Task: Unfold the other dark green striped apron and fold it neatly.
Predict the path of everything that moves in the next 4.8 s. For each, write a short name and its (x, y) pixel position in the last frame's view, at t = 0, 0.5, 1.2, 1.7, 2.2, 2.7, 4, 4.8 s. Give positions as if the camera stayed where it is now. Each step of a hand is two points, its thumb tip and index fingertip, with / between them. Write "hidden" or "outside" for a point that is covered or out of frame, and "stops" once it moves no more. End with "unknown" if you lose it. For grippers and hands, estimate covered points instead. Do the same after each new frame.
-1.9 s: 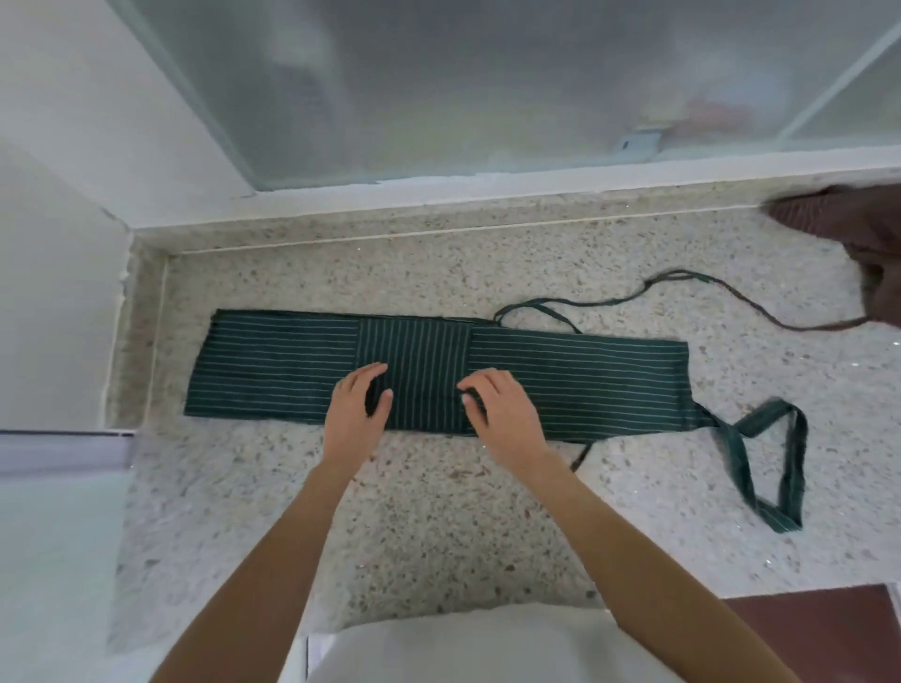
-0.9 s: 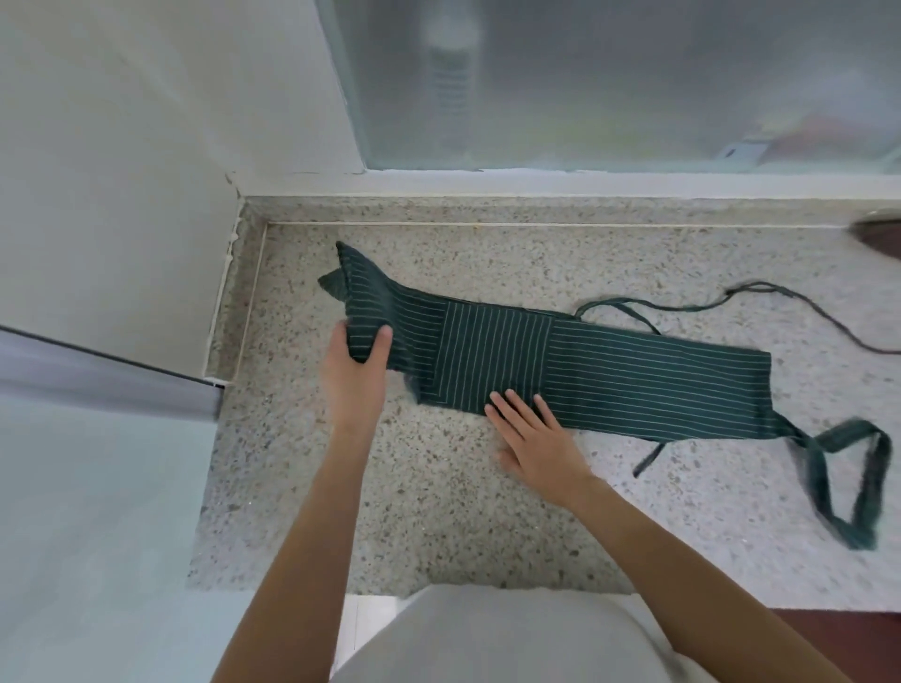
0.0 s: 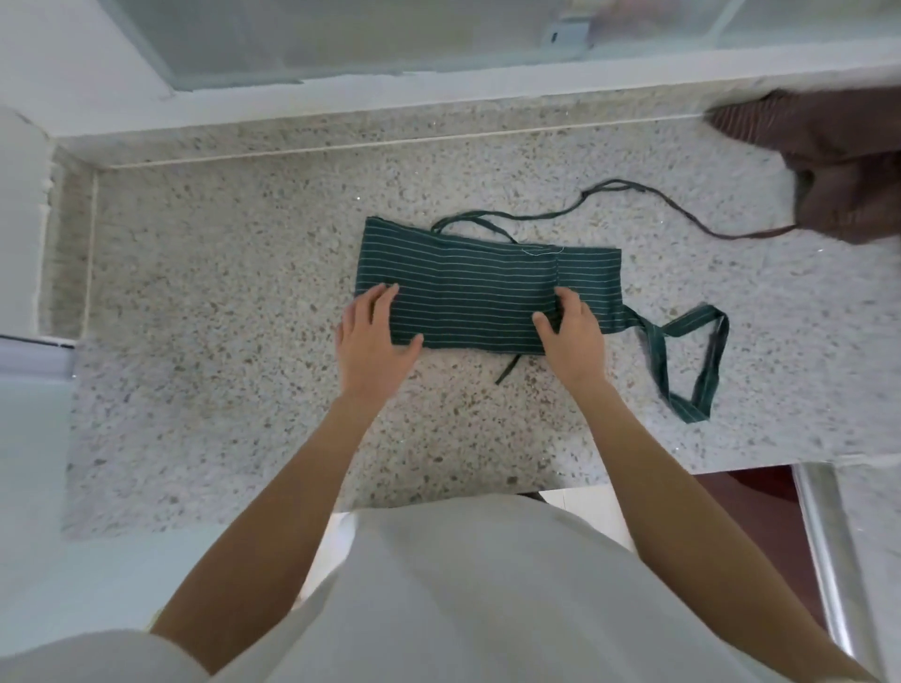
dark green striped apron: (486, 293) (486, 290) (506, 308) (527, 303) (538, 316) (544, 301) (555, 287) (507, 323)
left hand: (420, 332)/(391, 285) (377, 338)/(376, 295) (390, 359)/(414, 325) (397, 313)/(429, 286) (469, 380)/(474, 371) (530, 221)/(527, 214) (539, 293)/(528, 258) (528, 316)/(525, 285)
right hand: (539, 310)/(557, 288) (563, 297)/(555, 263) (628, 318)/(620, 287) (522, 349)/(536, 332) (589, 400)/(573, 352) (610, 330)/(614, 334) (632, 278)/(626, 277) (546, 345)/(549, 359)

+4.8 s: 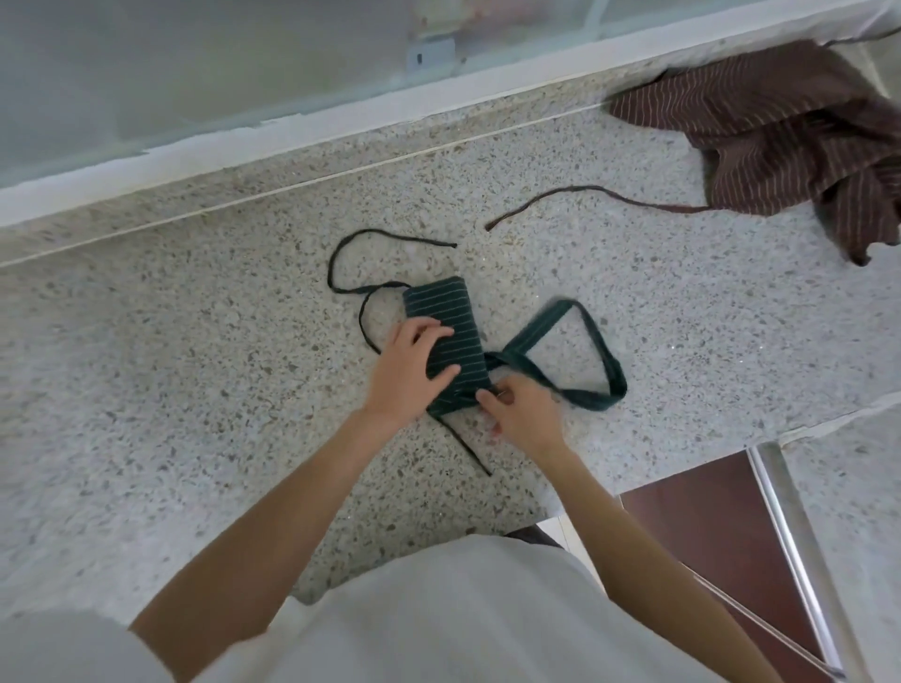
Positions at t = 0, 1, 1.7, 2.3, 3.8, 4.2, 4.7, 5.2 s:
dark green striped apron: (450, 346) (451, 329) (465, 362) (529, 302) (484, 346) (467, 437) (409, 312) (447, 288)
left hand: (456, 362)/(447, 328) (444, 366)/(429, 309) (454, 382)/(446, 345) (406, 385)/(411, 403) (439, 406)/(459, 403) (433, 396)/(434, 386) (378, 326)/(375, 318) (433, 298)/(434, 287)
right hand: (480, 388)/(487, 400) (475, 358)/(472, 301) (487, 385)/(490, 347) (529, 325)/(544, 306) (493, 381)/(492, 330) (479, 446)/(464, 413) (413, 319)/(431, 303) (460, 283)/(475, 245)

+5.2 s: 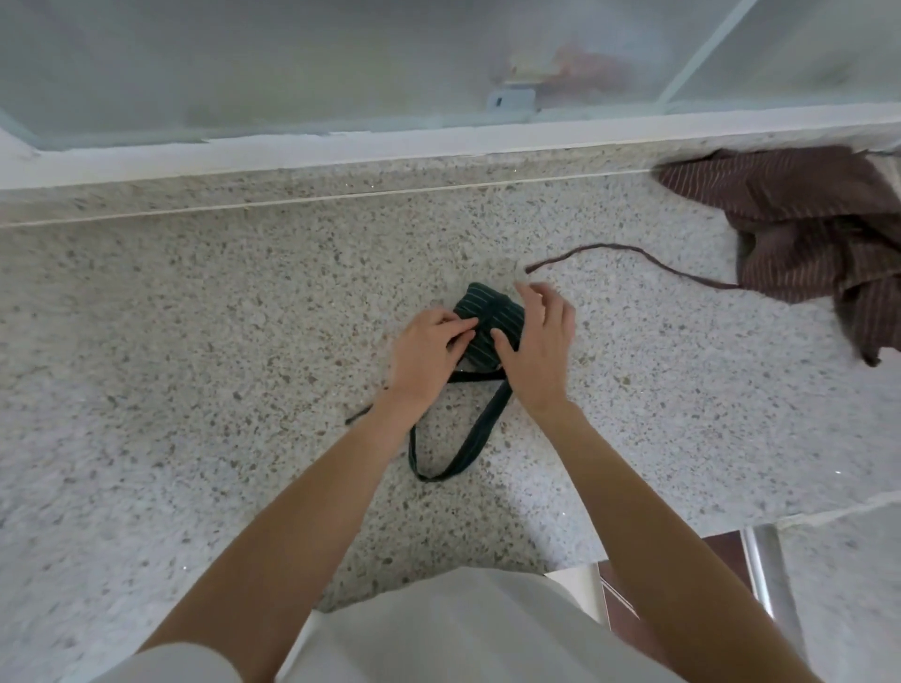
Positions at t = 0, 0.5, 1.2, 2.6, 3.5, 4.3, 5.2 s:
dark green striped apron: (486, 327) (476, 342) (483, 334) (469, 369) (469, 374) (469, 372) (474, 387)
left hand: (470, 334)/(472, 323) (445, 375)/(444, 374) (430, 325)/(426, 326) (445, 345)/(446, 340) (443, 347)/(443, 341) (434, 333)/(420, 339) (381, 564)/(373, 525)
right hand: (500, 323)/(520, 290) (484, 342)/(480, 344) (487, 318)/(475, 307) (467, 340)/(462, 331) (458, 353)/(460, 352) (487, 383)/(488, 382) (453, 502)/(450, 495)

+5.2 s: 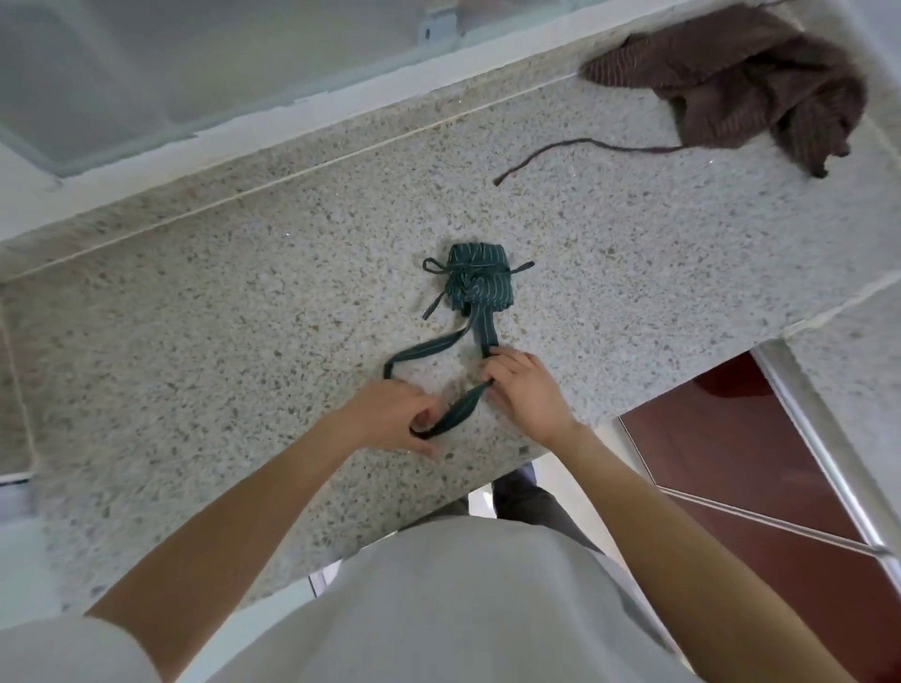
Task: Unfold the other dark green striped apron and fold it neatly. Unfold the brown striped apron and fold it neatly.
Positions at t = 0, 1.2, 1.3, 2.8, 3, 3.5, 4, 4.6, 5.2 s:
dark green striped apron: (479, 279) outside outside outside outside outside outside outside outside
left hand: (443, 449)/(426, 426) outside outside unknown
right hand: (490, 388)/(486, 381) outside outside unknown

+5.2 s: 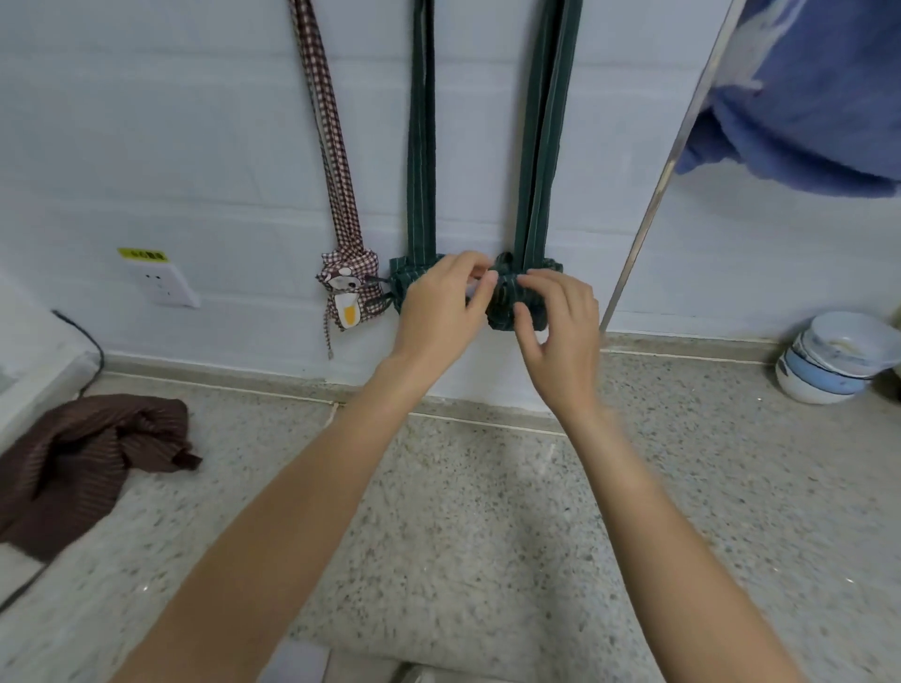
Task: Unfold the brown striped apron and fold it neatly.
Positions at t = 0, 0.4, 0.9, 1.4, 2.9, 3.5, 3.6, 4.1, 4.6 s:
brown striped apron: (82, 458) (82, 458) (82, 458) (116, 479) outside outside outside outside outside
left hand: (490, 270)/(488, 261) (232, 493)/(246, 486) outside (67, 491)/(16, 440) outside outside unknown
right hand: (523, 300)/(524, 277) (332, 468)/(321, 460) (90, 494)/(82, 468) (88, 466)/(90, 403) outside outside outside outside unknown

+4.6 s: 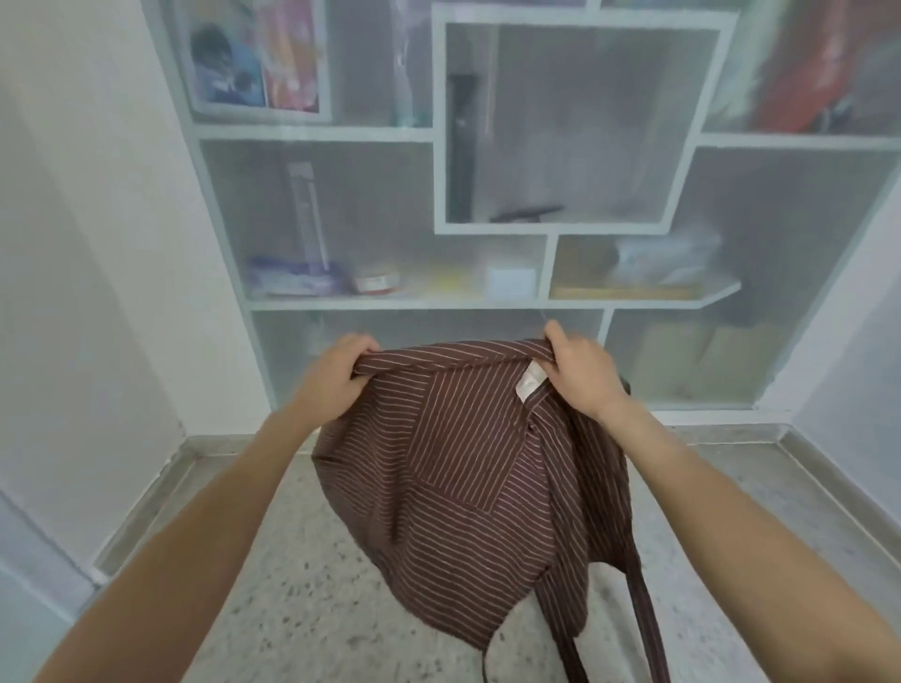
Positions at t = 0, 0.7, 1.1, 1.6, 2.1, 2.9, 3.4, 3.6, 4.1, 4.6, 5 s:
brown striped apron: (472, 479) (430, 474) (430, 580) (431, 566) (434, 582) (438, 649) (448, 614) (441, 599) (449, 585) (446, 596) (447, 595)
left hand: (375, 372)/(377, 366) (369, 490)/(376, 485) outside/(363, 672) (420, 641)/(442, 588) outside outside (499, 522)/(510, 501) (511, 527)/(517, 505) (500, 507)/(495, 508) (493, 536)/(488, 510) (475, 517)/(472, 514)
right hand: (538, 356)/(546, 344) (520, 517)/(484, 488) outside/(480, 669) outside/(514, 618) outside outside/(580, 668) (559, 537)/(573, 520) (562, 538)/(566, 517) (656, 588)/(644, 567) (530, 544)/(523, 544) (503, 519)/(499, 503)

